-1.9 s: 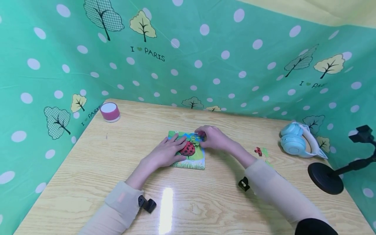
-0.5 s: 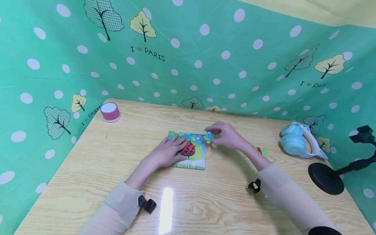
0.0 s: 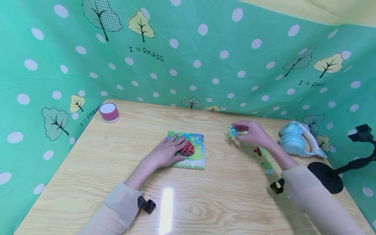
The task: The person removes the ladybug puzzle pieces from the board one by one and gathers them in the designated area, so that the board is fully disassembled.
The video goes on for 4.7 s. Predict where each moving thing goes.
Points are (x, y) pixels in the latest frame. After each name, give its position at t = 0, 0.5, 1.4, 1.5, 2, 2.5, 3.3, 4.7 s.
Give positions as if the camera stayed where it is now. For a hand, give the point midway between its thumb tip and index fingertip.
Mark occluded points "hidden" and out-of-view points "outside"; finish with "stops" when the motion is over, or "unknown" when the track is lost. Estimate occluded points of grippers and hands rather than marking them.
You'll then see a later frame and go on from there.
blue and green corner puzzle piece: (233, 133) (252, 133) (258, 136) stops
right hand: (232, 132) (251, 131) (257, 135) (257, 135) (258, 133) (255, 121) (213, 116) (189, 138)

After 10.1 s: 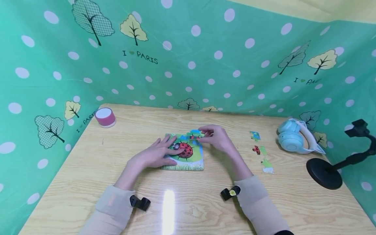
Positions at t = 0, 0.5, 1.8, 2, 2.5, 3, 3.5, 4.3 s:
blue edge puzzle piece with red tips: (194, 134) (221, 132) (237, 133) stops
right hand: (196, 136) (222, 134) (240, 134) (240, 132) (234, 123) (209, 120) (188, 132) (181, 148)

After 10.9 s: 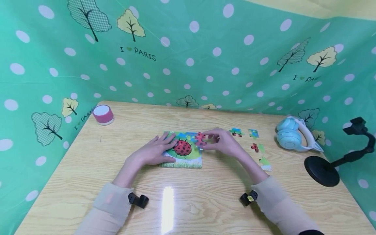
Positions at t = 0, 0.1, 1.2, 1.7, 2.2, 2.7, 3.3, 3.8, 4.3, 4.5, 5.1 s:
red black-spotted puzzle piece: (201, 140) (205, 140) (238, 144) stops
right hand: (200, 142) (205, 142) (240, 145) (242, 146) (241, 146) (239, 136) (225, 122) (207, 125) (189, 136) (185, 142) (181, 154)

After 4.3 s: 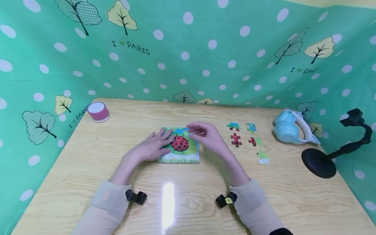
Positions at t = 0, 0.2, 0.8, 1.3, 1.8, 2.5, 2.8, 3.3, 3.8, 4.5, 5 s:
green grass edge puzzle piece: (179, 157) (179, 157) (179, 157) (179, 157) (178, 156) (179, 156) (178, 155) (178, 156) (178, 155) (184, 154) (202, 154)
right hand: (185, 132) (182, 138) (178, 150) (177, 154) (176, 155) (176, 154) (175, 155) (175, 155) (176, 155) (182, 154) (201, 154)

